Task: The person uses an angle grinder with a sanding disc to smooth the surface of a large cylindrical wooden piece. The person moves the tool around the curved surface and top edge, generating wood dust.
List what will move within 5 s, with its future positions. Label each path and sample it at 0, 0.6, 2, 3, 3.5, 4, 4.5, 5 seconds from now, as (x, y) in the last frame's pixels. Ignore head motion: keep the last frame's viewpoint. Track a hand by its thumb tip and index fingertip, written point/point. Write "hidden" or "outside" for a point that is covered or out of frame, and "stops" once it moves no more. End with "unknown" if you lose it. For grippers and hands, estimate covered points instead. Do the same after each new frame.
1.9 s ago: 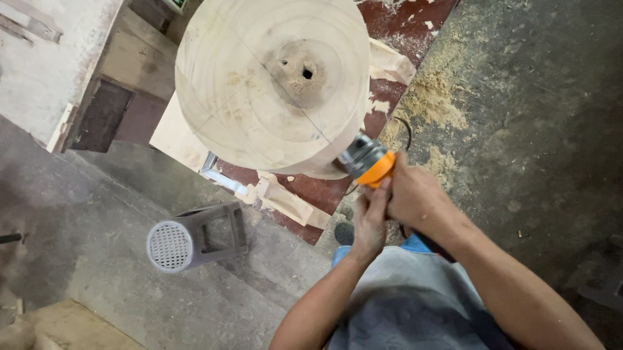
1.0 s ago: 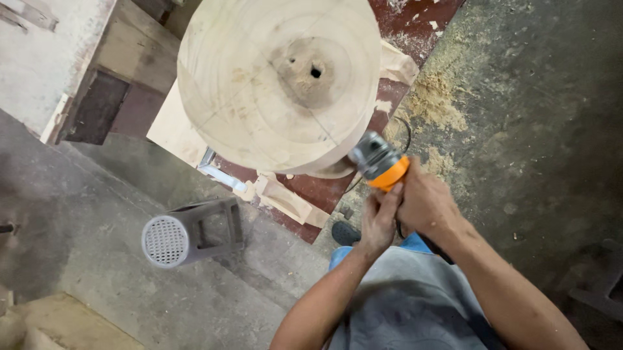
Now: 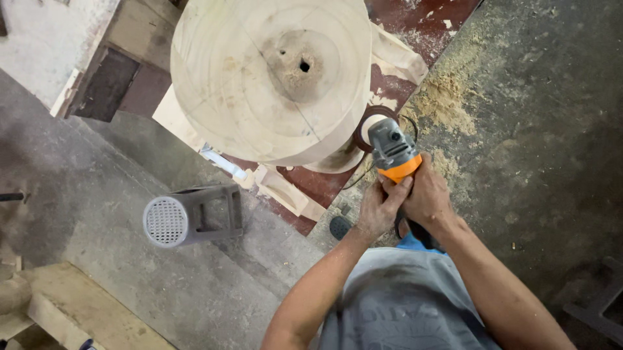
orange and grey angle grinder: (398, 163) (386, 192) (369, 198) (393, 185) (365, 205) (412, 168) (348, 201) (407, 175)
left hand: (406, 185)/(403, 181) (397, 207)/(397, 203) (382, 213)/(382, 202) (407, 203)/(406, 201) (378, 222)/(383, 215) (423, 187)/(428, 186) (361, 218)/(367, 224) (414, 194)/(413, 201)
right hand: (386, 183)/(417, 167) (379, 207)/(398, 185) (369, 219)/(376, 182) (387, 207)/(407, 178) (364, 227)/(380, 199) (396, 187)/(429, 161) (361, 224)/(368, 199) (389, 196)/(421, 180)

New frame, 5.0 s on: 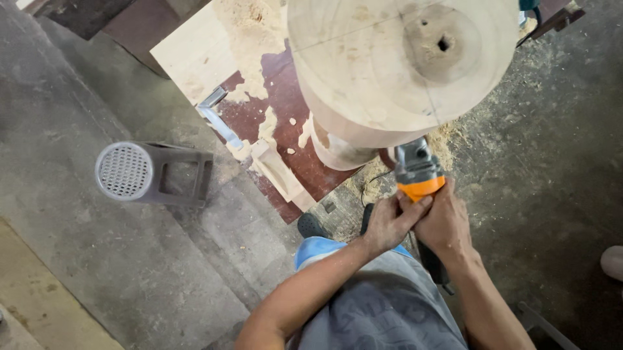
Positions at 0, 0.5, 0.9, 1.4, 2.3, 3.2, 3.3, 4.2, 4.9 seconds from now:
orange and grey angle grinder: (420, 182) (382, 180) (401, 196) (410, 190) (418, 197) (397, 203) (382, 204) (351, 206) (399, 193)
left hand: (422, 201)/(415, 208) (391, 201)/(389, 221) (410, 215)/(403, 227) (416, 211)/(407, 222) (419, 219)/(416, 207) (398, 225)/(398, 215) (385, 226)/(385, 215) (356, 229)/(356, 215) (408, 212)/(402, 202)
right hand: (399, 197)/(430, 190) (373, 202)/(401, 185) (389, 212)/(415, 196) (397, 209)/(427, 194) (398, 207)/(429, 196) (377, 211)/(407, 202) (365, 214)/(392, 204) (346, 218)/(366, 196) (383, 203)/(410, 186)

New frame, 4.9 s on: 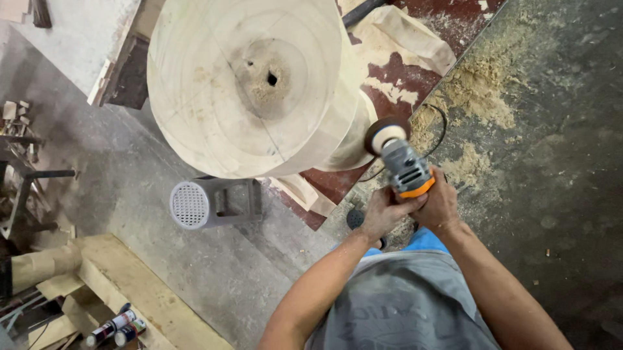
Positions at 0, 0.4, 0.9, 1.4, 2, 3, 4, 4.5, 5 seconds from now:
orange and grey angle grinder: (412, 181) (354, 206) (408, 179) (345, 207) (360, 203) (409, 155) (412, 152) (394, 159) (406, 125)
left hand: (421, 202)/(417, 191) (372, 226)/(366, 205) (411, 206)/(409, 200) (354, 229)/(355, 211) (372, 222)/(374, 221) (429, 165)/(427, 160) (434, 163)/(443, 158) (410, 162)/(427, 166) (418, 119)/(432, 117)
right hand: (398, 195)/(427, 169) (361, 226)/(368, 192) (391, 197)/(423, 178) (348, 227)/(359, 196) (360, 225)/(376, 192) (410, 177)/(422, 138) (419, 176)/(434, 135) (420, 171)/(393, 131) (422, 130)/(419, 110)

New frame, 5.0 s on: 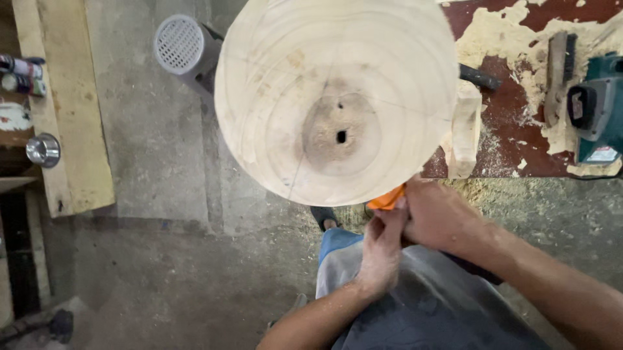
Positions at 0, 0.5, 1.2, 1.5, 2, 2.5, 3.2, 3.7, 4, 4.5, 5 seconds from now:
orange and grey angle grinder: (387, 198) (399, 208) (389, 220) (345, 220) (374, 223) (355, 225) (394, 223) (343, 225) (373, 225) (318, 221) (361, 220)
left hand: (399, 206)/(409, 213) (410, 213)/(414, 236) (393, 243)/(398, 263) (348, 240)/(359, 247) (384, 235)/(388, 255) (360, 245)/(366, 257) (398, 241)/(397, 260) (353, 240)/(355, 259) (376, 246)/(381, 258) (328, 232)/(342, 240) (367, 234)/(378, 240)
right hand: (391, 216)/(408, 197) (377, 218)/(395, 199) (372, 239)/(411, 216) (339, 240)/(364, 206) (357, 235)/(386, 215) (340, 241)/(373, 206) (368, 233)/(413, 214) (333, 241)/(367, 210) (351, 241)/(392, 212) (314, 237)/(331, 215) (342, 234)/(384, 203)

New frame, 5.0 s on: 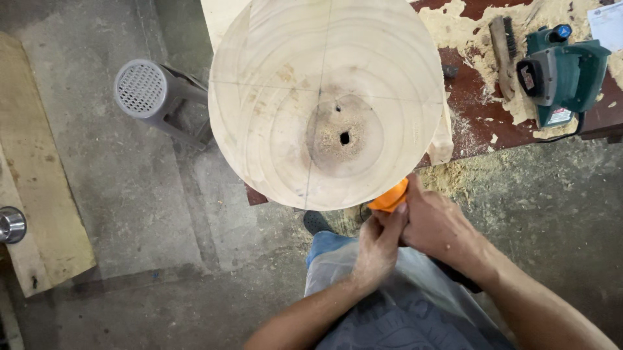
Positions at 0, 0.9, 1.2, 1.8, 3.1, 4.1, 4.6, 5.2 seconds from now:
orange and grey angle grinder: (389, 197) (413, 184) (376, 210) (413, 198) (359, 222) (333, 223) (386, 216) (359, 216)
left hand: (399, 209)/(408, 215) (421, 205)/(415, 204) (388, 229)/(388, 231) (420, 215)/(421, 215) (368, 241)/(366, 248) (337, 241)/(337, 248) (382, 239)/(379, 230) (363, 231)/(349, 251)
right hand: (378, 214)/(406, 177) (397, 202)/(429, 185) (375, 230)/(393, 205) (397, 211)/(430, 197) (355, 240)/(380, 210) (327, 239)/(355, 219) (366, 226)/(402, 217) (351, 231)/(380, 217)

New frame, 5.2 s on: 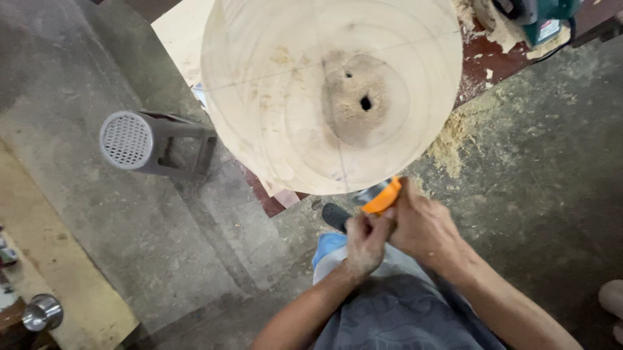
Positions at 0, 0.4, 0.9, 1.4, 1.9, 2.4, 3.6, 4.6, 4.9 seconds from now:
orange and grey angle grinder: (382, 196) (392, 202) (411, 202) (365, 196) (406, 198) (385, 201) (347, 216) (363, 205) (412, 167)
left hand: (391, 211)/(383, 235) (399, 221)/(399, 221) (414, 228)/(411, 220) (374, 215)/(375, 225) (413, 219)/(403, 226) (389, 219)/(386, 217) (359, 236)/(360, 230) (376, 223)/(367, 208) (422, 183)/(420, 179)
right hand: (378, 215)/(403, 190) (385, 223)/(416, 191) (395, 221)/(429, 197) (359, 216)/(386, 188) (393, 216)/(426, 192) (381, 225)/(403, 196) (359, 238)/(367, 206) (385, 222)/(387, 191) (411, 191)/(430, 159)

